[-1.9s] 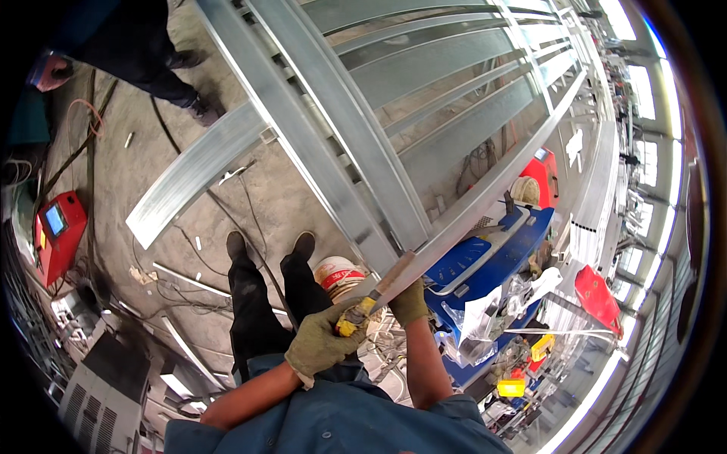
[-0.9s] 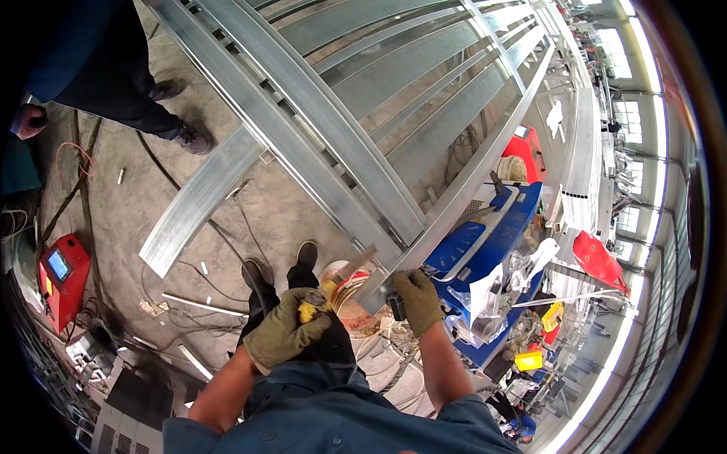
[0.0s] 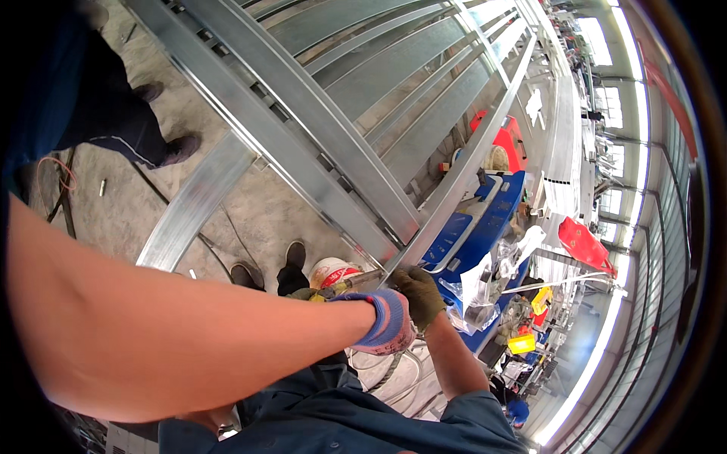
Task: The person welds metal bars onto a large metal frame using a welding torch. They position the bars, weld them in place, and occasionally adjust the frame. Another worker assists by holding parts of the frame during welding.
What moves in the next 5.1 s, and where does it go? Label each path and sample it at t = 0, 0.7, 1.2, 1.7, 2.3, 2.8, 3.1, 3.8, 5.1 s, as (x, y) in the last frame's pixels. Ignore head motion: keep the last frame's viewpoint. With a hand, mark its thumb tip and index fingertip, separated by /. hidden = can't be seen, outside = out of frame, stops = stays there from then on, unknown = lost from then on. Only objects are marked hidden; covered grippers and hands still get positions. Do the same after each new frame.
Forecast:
welding torch with yellow tape: (324, 295) (310, 292) (318, 282) (316, 288) (320, 300) (316, 299) (315, 298) (312, 291) (495, 352)
left hand: (362, 325)/(365, 311) (383, 333)/(391, 319) (324, 294)/(321, 291) (323, 299)/(321, 285) (328, 318)/(320, 304) (323, 315)/(320, 309) (327, 308)/(326, 300) (322, 305)/(314, 298) (498, 377)/(504, 333)

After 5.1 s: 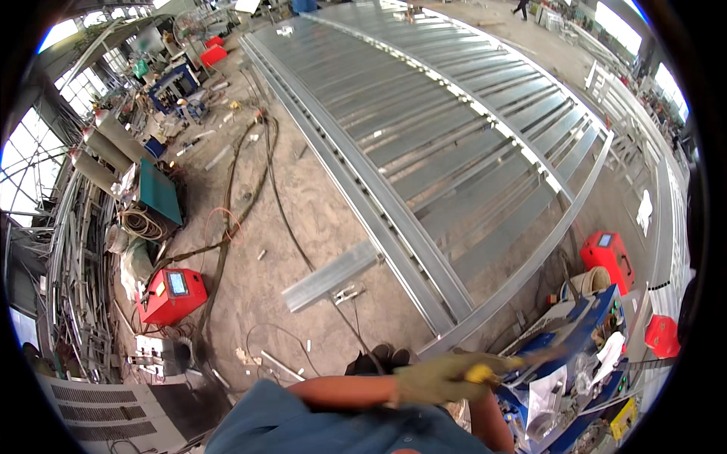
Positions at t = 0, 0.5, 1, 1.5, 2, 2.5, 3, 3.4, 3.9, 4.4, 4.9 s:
welding torch with yellow tape: (488, 371) (579, 267) (616, 185) (628, 135) (594, 142) (587, 139) (577, 146) stops
long square metal bar: (577, 205) (577, 205) (577, 205) (577, 205) (577, 205) (577, 205) (577, 205) (577, 205) (597, 172) (597, 174) (601, 163)
left hand: (485, 391)/(503, 364) (224, 231)/(212, 205) unknown
right hand: (460, 348)/(454, 352) (481, 308)/(477, 317) (478, 330)/(471, 316) (576, 286)/(569, 286) (599, 226)/(592, 232) (618, 183)/(620, 181) (618, 151)/(610, 133) (616, 148)/(607, 134) (614, 153)/(613, 152) (610, 143)/(607, 152) (612, 144)/(610, 150)

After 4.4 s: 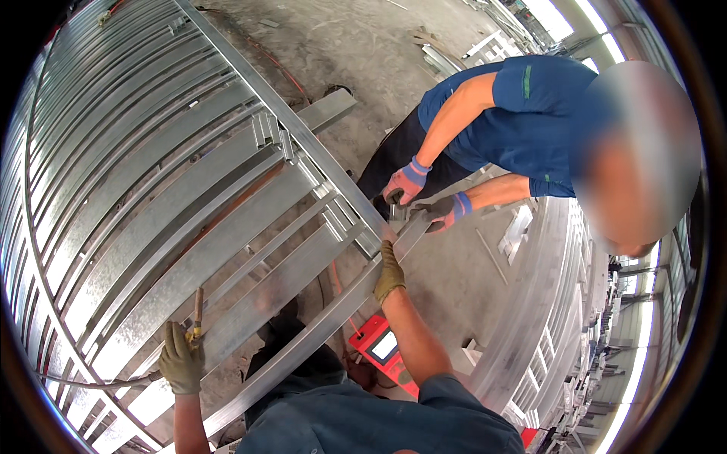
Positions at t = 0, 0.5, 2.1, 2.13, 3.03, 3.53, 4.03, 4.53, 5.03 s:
right hand: (386, 241)/(378, 248) (380, 258)/(381, 254) (367, 275)/(372, 271) (367, 275)/(372, 271) (391, 256)/(387, 256) (384, 258)/(379, 263) stops

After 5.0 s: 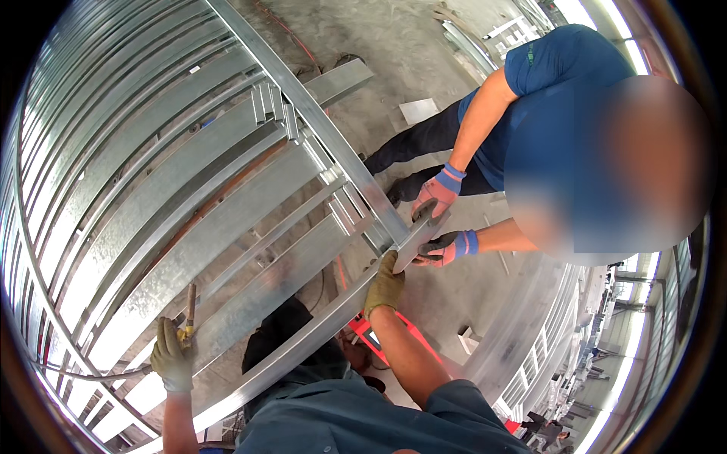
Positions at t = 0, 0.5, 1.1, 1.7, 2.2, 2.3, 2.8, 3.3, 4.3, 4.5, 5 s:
welding torch with yellow tape: (185, 331) (178, 327) (282, 296) (344, 265) (344, 260) (344, 260) (339, 263) (341, 263) (343, 256) (343, 253) (349, 247)
long square metal bar: (164, 440) (180, 432) (194, 420) (203, 405) (206, 401) (207, 402) (208, 400) (206, 399) (201, 406) (199, 411) (196, 416)
left hand: (185, 334)/(165, 319) (177, 339)/(160, 317) (297, 315)/(286, 295) (355, 275)/(349, 284) (357, 269)/(350, 279) (358, 268)/(350, 280) (352, 268)/(351, 275) (356, 276)/(353, 276) (356, 265)/(349, 276) (353, 259)/(349, 272) (361, 254)/(353, 265)
right hand: (393, 251)/(385, 256) (388, 251)/(382, 256) (397, 261)/(383, 262) (399, 268)/(384, 270) (395, 268)/(385, 270) (396, 268)/(385, 270) (396, 270)/(378, 272) (398, 271)/(374, 274) (384, 278)/(377, 277) (385, 286)/(379, 282) (386, 278)/(376, 277)

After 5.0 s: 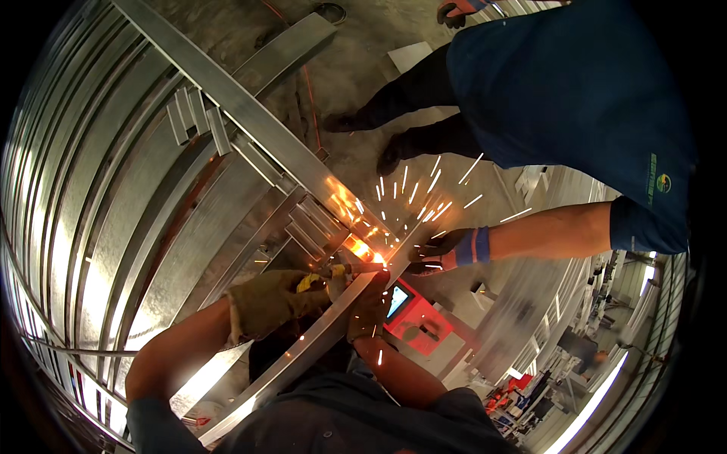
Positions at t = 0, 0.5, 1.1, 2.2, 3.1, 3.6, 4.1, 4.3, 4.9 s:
welding torch with yellow tape: (317, 279) (354, 182) (372, 166) (377, 172) (367, 171) (378, 163) (378, 172) (376, 174) (379, 142)
long square metal bar: (208, 438) (212, 431) (250, 393) (242, 386) (214, 378) (219, 388) (219, 381) (225, 380) (213, 420)
left hand: (329, 293)/(326, 295) (370, 218)/(338, 208) (376, 182)/(354, 185) (371, 175)/(357, 172) (362, 176)/(353, 173) (356, 164)/(350, 161) (355, 165)/(351, 162) (353, 166)/(350, 162) (355, 164)/(355, 145)
right hand: (378, 278)/(369, 273) (380, 279)/(369, 275) (380, 286)/(368, 281) (406, 278)/(394, 268) (453, 220)/(439, 228) (456, 243)/(444, 236) (455, 238)/(443, 231) (451, 236)/(441, 224) (374, 296)/(361, 294)

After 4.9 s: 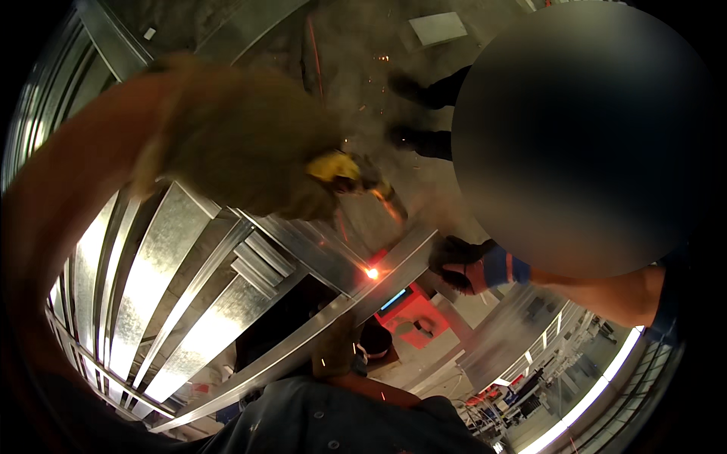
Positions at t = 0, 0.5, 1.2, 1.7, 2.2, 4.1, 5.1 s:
welding torch with yellow tape: (338, 169) hidden outside outside outside hidden (121, 419)
right hand: (349, 316)/(340, 307) (350, 281)/(359, 265) (218, 389)/(200, 368) (162, 404)/(145, 386) (163, 421)/(150, 408) (114, 390)/(104, 383) (145, 412)/(144, 405)

